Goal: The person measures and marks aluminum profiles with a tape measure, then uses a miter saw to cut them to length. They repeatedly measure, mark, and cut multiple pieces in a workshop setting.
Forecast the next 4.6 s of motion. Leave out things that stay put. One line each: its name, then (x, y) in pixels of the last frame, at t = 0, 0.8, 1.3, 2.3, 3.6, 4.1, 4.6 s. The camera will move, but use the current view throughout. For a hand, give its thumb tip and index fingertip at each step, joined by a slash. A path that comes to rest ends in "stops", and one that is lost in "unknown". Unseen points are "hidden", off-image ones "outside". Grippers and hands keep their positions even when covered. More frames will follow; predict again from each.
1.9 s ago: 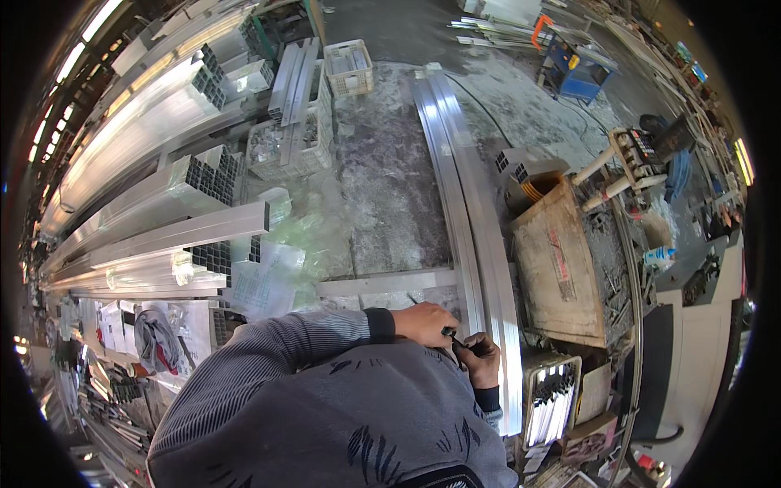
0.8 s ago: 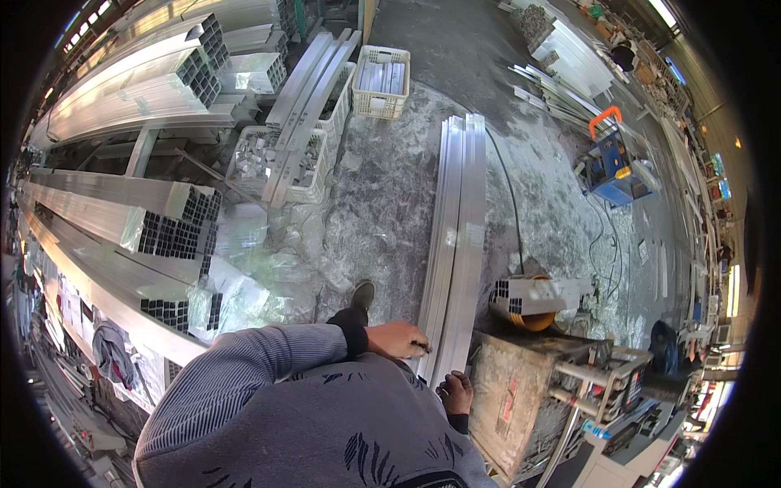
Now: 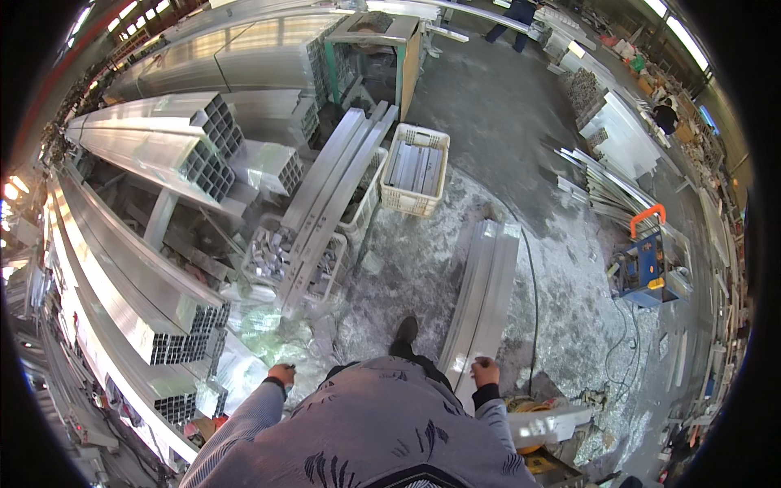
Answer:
red and grey tape measure: (290, 368) (294, 278) (290, 281) (304, 273) hidden hidden hidden
left hand: (294, 370)/(289, 369) (297, 276)/(298, 281) (291, 276)/(293, 281) (307, 272)/(310, 277) (373, 184)/(364, 191) (397, 178)/(389, 182) (453, 170)/(444, 169)
right hand: (472, 365)/(474, 360) (471, 265)/(471, 263) (473, 251)/(474, 249) (462, 256)/(463, 256) (476, 318)/(470, 321) (436, 322)/(436, 323) (415, 300)/(413, 304)

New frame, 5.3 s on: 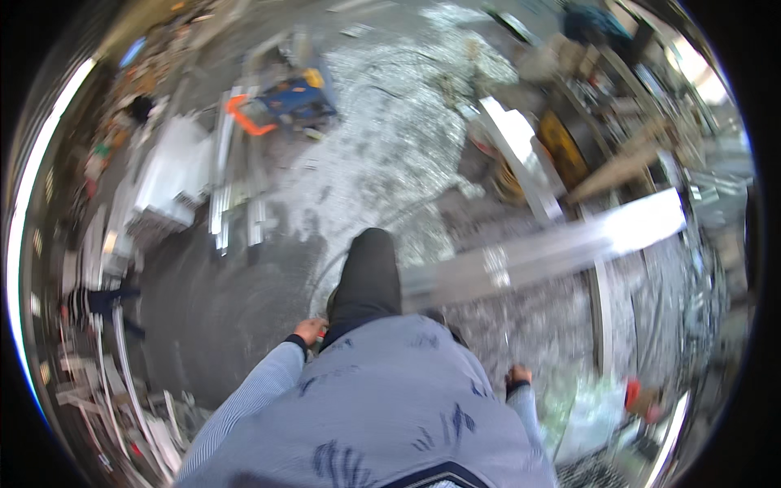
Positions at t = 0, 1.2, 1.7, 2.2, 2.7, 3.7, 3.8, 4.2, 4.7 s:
red and grey tape measure: (320, 334) (372, 176) (429, 98) (495, 86) (502, 81) (508, 88) (508, 89) (488, 109) (496, 111)
left hand: (322, 320)/(326, 323) (377, 158)/(382, 165) (432, 88)/(439, 93) (495, 81)/(495, 86) (510, 78)/(507, 83) (516, 94)/(511, 100) (516, 96)/(509, 102) (498, 104)/(496, 113) (506, 105)/(504, 115)
right hand: (510, 363)/(511, 363) (508, 211)/(512, 214) (474, 89)/(474, 85) (501, 81)/(497, 68) (515, 79)/(515, 75) (593, 126)/(598, 128) (587, 119)/(590, 120) (591, 126)/(590, 128) (598, 91)/(602, 89)

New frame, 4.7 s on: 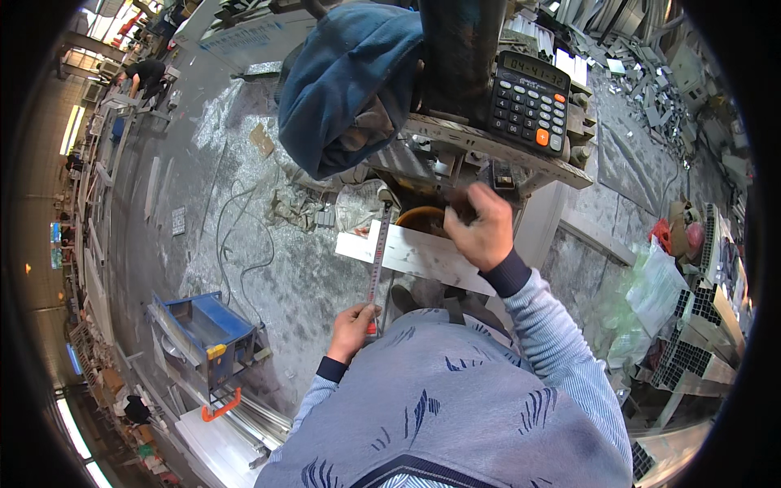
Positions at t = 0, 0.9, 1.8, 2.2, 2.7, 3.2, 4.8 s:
red and grey tape measure: (370, 326) (355, 314) (344, 329) (352, 323) (353, 321) (356, 329) (369, 356)
black and silver marker pen: hidden hidden (534, 87) (605, 128) (504, 230) (473, 248) hidden
left hand: (370, 307)/(377, 310) (351, 298)/(359, 297) (339, 315)/(345, 314) (349, 309)/(356, 310) (351, 305)/(354, 305) (358, 312)/(357, 317) (368, 340)/(368, 344)
right hand: (453, 214)/(455, 202) (458, 83)/(478, 78) (520, 78)/(532, 74) (655, 126)/(641, 118) (498, 234)/(503, 225) (475, 253)/(470, 242) (505, 140)/(503, 148)

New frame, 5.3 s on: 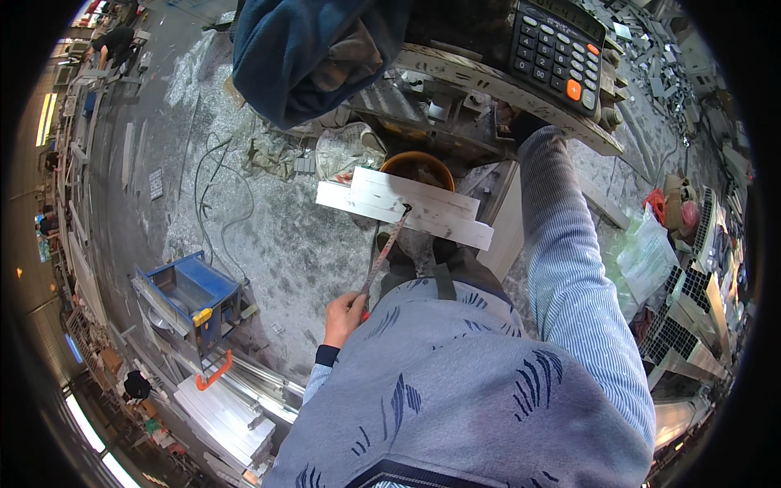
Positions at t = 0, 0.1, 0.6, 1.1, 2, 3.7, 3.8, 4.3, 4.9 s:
red and grey tape measure: (362, 315) (365, 314) (371, 304) (361, 321) (376, 292) outside outside hidden hidden
black and silver marker pen: hidden hidden hidden hidden hidden hidden hidden (537, 256) (488, 289)
left hand: (363, 296)/(361, 301) (364, 294)/(364, 300) (371, 288)/(370, 289) (358, 305)/(362, 308) (368, 280)/(373, 282) outside unknown
right hand: (508, 92)/(506, 101) (508, 92)/(507, 102) (519, 108)/(521, 117) (515, 95)/(521, 101) (507, 95)/(505, 101) (474, 133)/(473, 129) (476, 149)/(476, 145) (542, 246)/(542, 237) (487, 290)/(488, 285)

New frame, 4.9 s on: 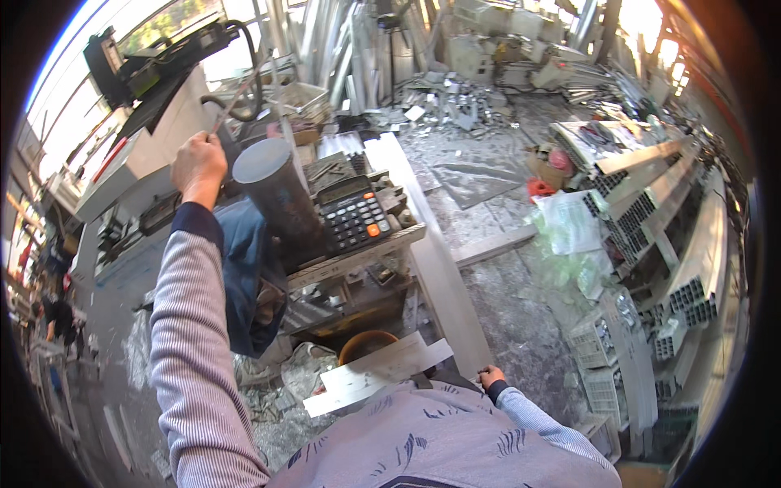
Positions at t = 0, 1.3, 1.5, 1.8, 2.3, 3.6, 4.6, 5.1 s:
red and grey tape measure: (220, 149) (200, 171) (198, 175) (193, 174) (197, 172) hidden hidden hidden
black and silver marker pen: (482, 373) (464, 234) (447, 205) (409, 202) (393, 209) (363, 240) (369, 264) (412, 254)
left hand: (212, 134)/(208, 142) (186, 138)/(183, 147) (184, 138)/(180, 149) (179, 144)/(188, 158) (183, 142)/(190, 156) (190, 134)/(198, 152) (190, 136)/(197, 153) (189, 138)/(190, 153)
right hand: (481, 375)/(480, 372) (450, 230)/(440, 224) (429, 199)/(417, 190) (404, 197)/(385, 188) (396, 205)/(373, 191) (354, 236)/(340, 227) (363, 256)/(345, 245) (397, 246)/(387, 235)

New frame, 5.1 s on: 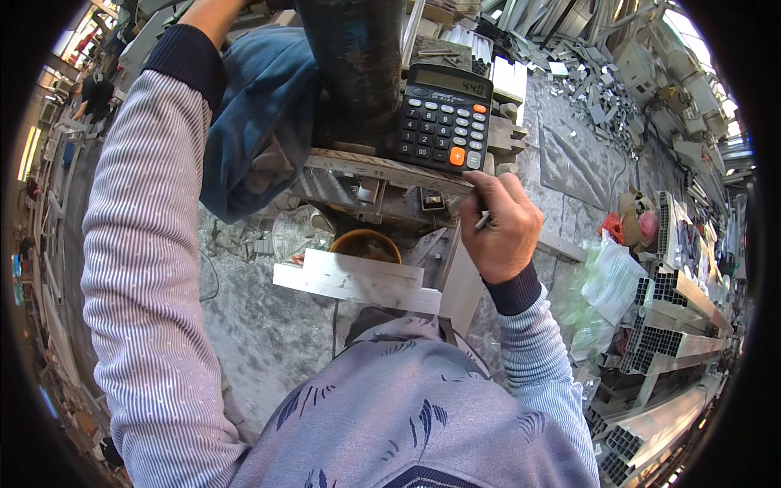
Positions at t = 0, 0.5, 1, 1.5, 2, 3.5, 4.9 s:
black and silver marker pen: (483, 222) (506, 224) (503, 223) (505, 229) (506, 191) (444, 157) (497, 190)
right hand: (474, 198)/(472, 177) (503, 200)/(502, 186) (503, 202)/(504, 186) (504, 209)/(508, 188) (504, 171)/(500, 149) (438, 141)/(435, 121) (492, 169)/(491, 152)

